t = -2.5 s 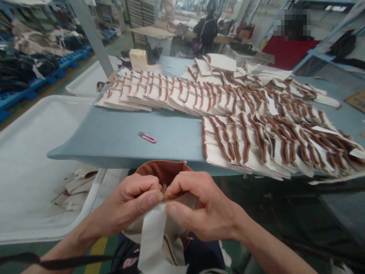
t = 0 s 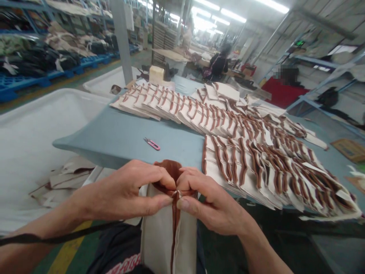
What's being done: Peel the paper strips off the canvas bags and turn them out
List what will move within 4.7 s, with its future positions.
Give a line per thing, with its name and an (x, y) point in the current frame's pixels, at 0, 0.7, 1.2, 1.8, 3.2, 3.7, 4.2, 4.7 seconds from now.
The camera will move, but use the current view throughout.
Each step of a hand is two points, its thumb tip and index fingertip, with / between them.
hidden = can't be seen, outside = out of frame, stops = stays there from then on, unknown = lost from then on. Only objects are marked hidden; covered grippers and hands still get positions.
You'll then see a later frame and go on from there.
cream canvas bag with brown lining: (170, 222) (164, 225) (163, 220) (159, 224) (164, 220) (168, 220) stops
left hand: (165, 192)/(169, 201) (161, 190)/(161, 205) (162, 190)/(162, 203) (166, 201)/(158, 208) (153, 194)/(152, 204) (151, 196)/(167, 195) (155, 191)/(163, 184) (161, 195)/(156, 208)
right hand: (174, 203)/(190, 209) (175, 196)/(179, 203) (174, 202)/(180, 203) (167, 196)/(174, 204) (168, 200)/(171, 205) (168, 194)/(173, 197) (175, 199)/(179, 204) (173, 203)/(177, 208)

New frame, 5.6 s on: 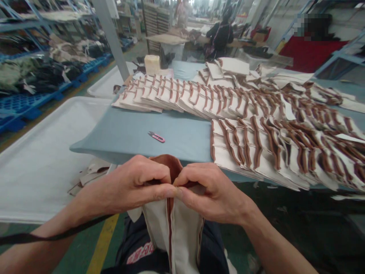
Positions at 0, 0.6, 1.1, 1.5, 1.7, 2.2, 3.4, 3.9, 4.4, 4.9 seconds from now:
cream canvas bag with brown lining: (172, 217) (167, 212) (169, 216) (173, 229) (180, 221) (186, 192) (180, 202) (174, 207) (172, 217) (172, 214)
left hand: (177, 187)/(155, 199) (176, 190)/(152, 204) (171, 200)/(153, 206) (165, 212)/(149, 219) (173, 211)/(151, 215) (140, 171)/(139, 183) (178, 181)/(177, 192) (172, 183)/(169, 201) (176, 194)/(171, 207) (160, 190)/(164, 198)
right hand: (174, 187)/(178, 197) (168, 189)/(176, 197) (169, 194)/(182, 201) (150, 225)/(187, 197) (159, 203)/(181, 183) (192, 159)/(195, 167) (176, 183)/(186, 181) (168, 197)/(182, 188) (168, 199)/(181, 197) (175, 190)/(175, 196)

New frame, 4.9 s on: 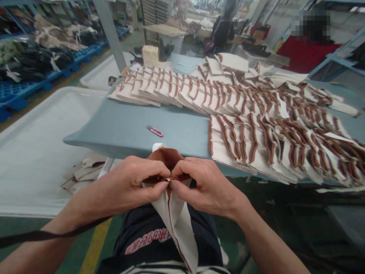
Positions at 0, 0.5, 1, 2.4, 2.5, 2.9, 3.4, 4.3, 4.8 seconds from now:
left hand: (160, 181)/(164, 190) (163, 177)/(162, 185) (167, 175)/(165, 187) unknown
right hand: (174, 181)/(175, 188) (178, 175)/(178, 185) (178, 181)/(180, 185) (179, 185)/(179, 191) (180, 185)/(181, 191) (173, 183)/(183, 187) (180, 185)/(180, 196) (162, 187)/(181, 183) (159, 182)/(177, 177)

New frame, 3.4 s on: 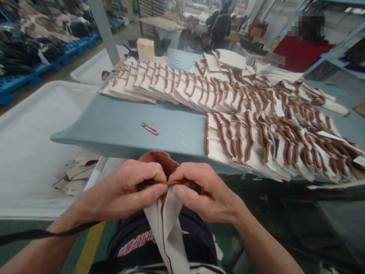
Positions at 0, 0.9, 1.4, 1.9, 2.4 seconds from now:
cream canvas bag with brown lining: (164, 209) (161, 210) (161, 211) (164, 205) (157, 194)
left hand: (162, 182)/(152, 198) (160, 189)/(154, 203) (157, 184)/(148, 199) (149, 187)/(140, 205) (147, 212)/(134, 238)
right hand: (173, 185)/(173, 197) (152, 189)/(175, 184) (150, 183)/(170, 177) (186, 174)/(187, 185) (192, 178)/(180, 179)

